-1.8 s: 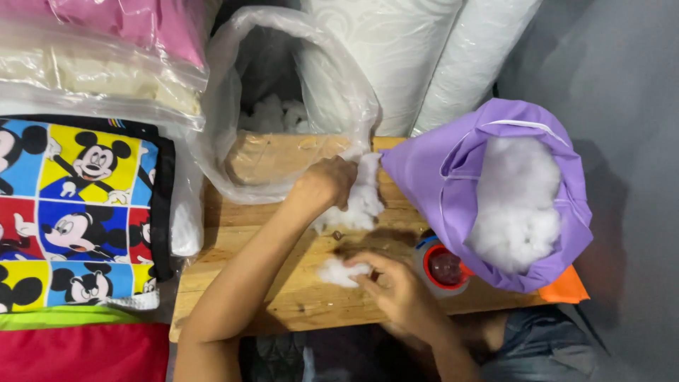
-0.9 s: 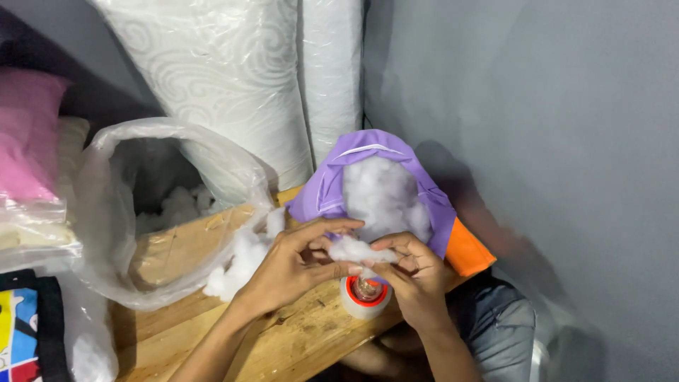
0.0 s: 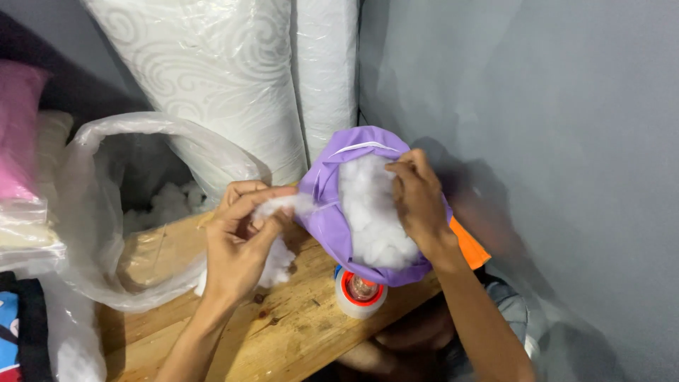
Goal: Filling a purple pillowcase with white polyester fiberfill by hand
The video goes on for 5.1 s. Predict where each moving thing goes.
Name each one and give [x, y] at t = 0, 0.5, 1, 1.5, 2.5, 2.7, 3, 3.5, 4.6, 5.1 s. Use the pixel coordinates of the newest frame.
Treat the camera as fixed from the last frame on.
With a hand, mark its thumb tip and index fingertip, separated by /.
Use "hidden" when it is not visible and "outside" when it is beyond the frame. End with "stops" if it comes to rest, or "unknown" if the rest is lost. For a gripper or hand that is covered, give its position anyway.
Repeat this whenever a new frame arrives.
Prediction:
small white fiberfill tuft: [282, 206] [350, 236] hidden hidden hidden hidden hidden hidden hidden hidden
white fiberfill handful: hidden hidden hidden hidden hidden hidden [257, 239] [255, 224] [205, 178] [260, 190]
left hand: [287, 210]/[283, 189] [338, 238]/[327, 215] [327, 231]/[319, 203] [263, 222]/[265, 216] [264, 268]/[253, 263] [260, 272]/[256, 254] [262, 235]/[261, 253] [242, 192]/[260, 198] [218, 178]/[214, 173] [274, 204]/[270, 185]
right hand: [393, 182]/[388, 171] [347, 256]/[344, 223] [406, 194]/[401, 197] [416, 207]/[402, 202] [228, 349]/[225, 300] [256, 343]/[241, 329] outside [274, 349]/[256, 327] [386, 253]/[399, 230] [414, 222]/[409, 197]

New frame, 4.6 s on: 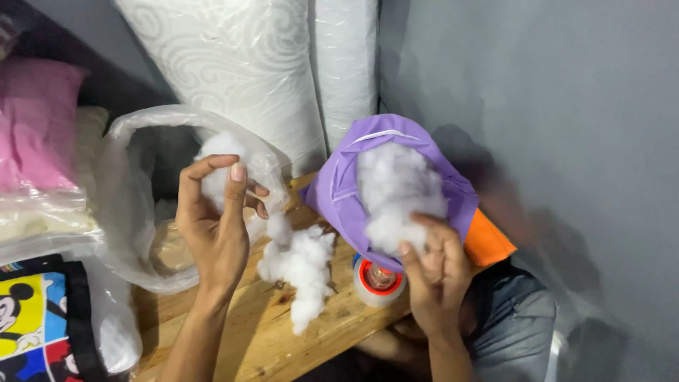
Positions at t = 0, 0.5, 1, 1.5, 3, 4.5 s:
white fiberfill handful: [226, 170] [279, 181] [359, 208] [376, 217] hidden hidden
left hand: [238, 169]/[235, 164] [293, 195]/[288, 176] [346, 226]/[362, 199] [345, 220]/[349, 204] [344, 218]/[326, 195] [352, 220]/[332, 200]
right hand: [405, 244]/[418, 221] [434, 213]/[429, 188] [403, 228]/[402, 206] [399, 221]/[400, 214] [357, 201]/[342, 199] [361, 198]/[365, 175]

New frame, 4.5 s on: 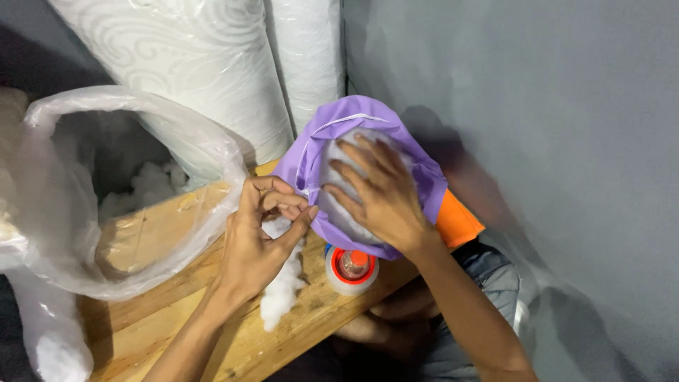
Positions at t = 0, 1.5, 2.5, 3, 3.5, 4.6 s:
purple pillowcase: [361, 175] [370, 195] hidden hidden [365, 171] [365, 171]
small white fiberfill tuft: hidden [253, 204] [233, 204] [264, 180] [285, 146] [339, 143]
left hand: [315, 213]/[291, 192] [243, 201]/[236, 207] [227, 211]/[220, 194] [259, 181]/[260, 161] [278, 152]/[279, 124] [325, 115]/[336, 93]
right hand: [325, 187]/[328, 162] [426, 230]/[419, 235] unknown

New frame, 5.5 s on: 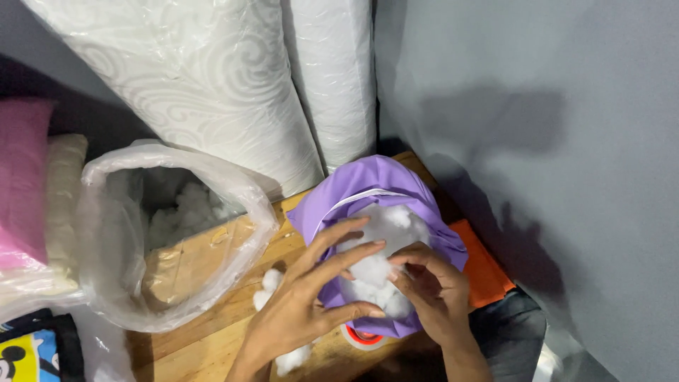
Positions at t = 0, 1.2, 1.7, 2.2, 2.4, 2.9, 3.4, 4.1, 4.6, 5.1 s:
small white fiberfill tuft: [371, 265] [311, 250] [335, 262] hidden hidden hidden hidden hidden hidden hidden
left hand: [380, 312]/[379, 244] [319, 258]/[317, 234] [348, 271]/[347, 252] [337, 259]/[301, 217] [321, 261]/[312, 225] [322, 260]/[313, 226] [324, 262]/[320, 228] [374, 229]/[361, 189] [388, 171]/[382, 173] [424, 288]/[424, 244]
right hand: [392, 274]/[391, 263] [401, 247]/[399, 235] [381, 254]/[374, 232] [365, 260]/[359, 256] [360, 272]/[350, 259] [336, 282]/[319, 265] [361, 252]/[367, 229] [352, 258]/[370, 224] [349, 259]/[355, 221] [433, 241]/[446, 234]

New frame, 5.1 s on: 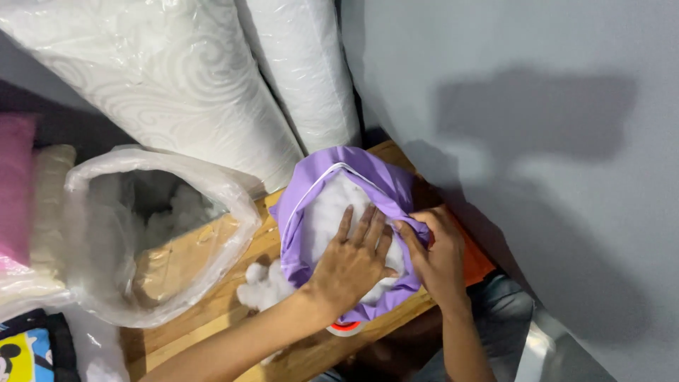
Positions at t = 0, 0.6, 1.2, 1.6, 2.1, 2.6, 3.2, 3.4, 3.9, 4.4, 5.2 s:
large white fiberfill clump: [265, 292] [265, 292] [265, 292] [265, 292] [265, 292] [265, 292] [233, 305] [211, 311] [183, 324] [213, 307] [205, 307]
left hand: [391, 271]/[389, 228] [387, 254]/[392, 228] [388, 221]/[369, 182] [382, 222]/[371, 187] [358, 255]/[353, 227] [260, 270]/[259, 248] [257, 274]/[262, 265] [249, 277]/[254, 268] [220, 306]/[228, 256] [231, 338]/[234, 282] [224, 338]/[238, 295]
right hand: [396, 224]/[409, 217] [425, 220]/[428, 220] [392, 198]/[392, 192] [407, 193]/[401, 191] [413, 201]/[411, 187] [290, 324]/[288, 320] [247, 311]/[252, 285] [237, 297]/[246, 259] [223, 323]/[240, 256] [244, 285]/[248, 275] [255, 300]/[240, 282]

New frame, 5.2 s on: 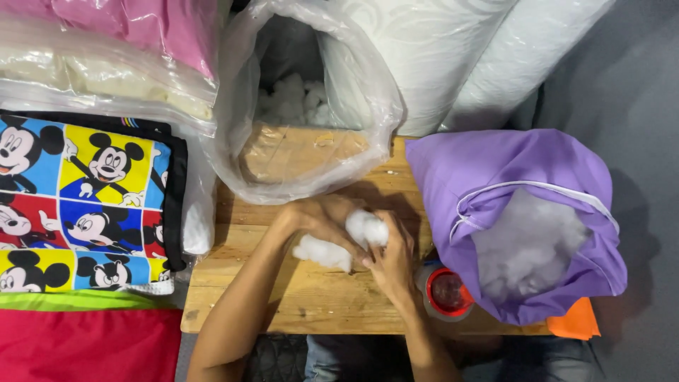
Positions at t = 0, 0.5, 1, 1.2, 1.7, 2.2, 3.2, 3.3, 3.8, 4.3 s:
large white fiberfill clump: [366, 228] [392, 235] [448, 260] [525, 292] outside outside outside outside outside outside
left hand: [366, 268]/[370, 227] [327, 214]/[333, 191] [389, 266]/[411, 207] [454, 272]/[452, 248] [632, 270]/[623, 223] [580, 271]/[644, 225] [599, 283]/[596, 262] [575, 270]/[577, 251] [568, 227]/[546, 191] [567, 247]/[536, 240]
right hand: [373, 239]/[371, 215] [390, 240]/[397, 222] [396, 247]/[420, 230] [420, 264]/[450, 237] [557, 271]/[595, 256] [589, 271]/[614, 272] [616, 292]/[618, 279] [611, 290]/[621, 279] [610, 247]/[634, 256] [612, 267]/[624, 250]

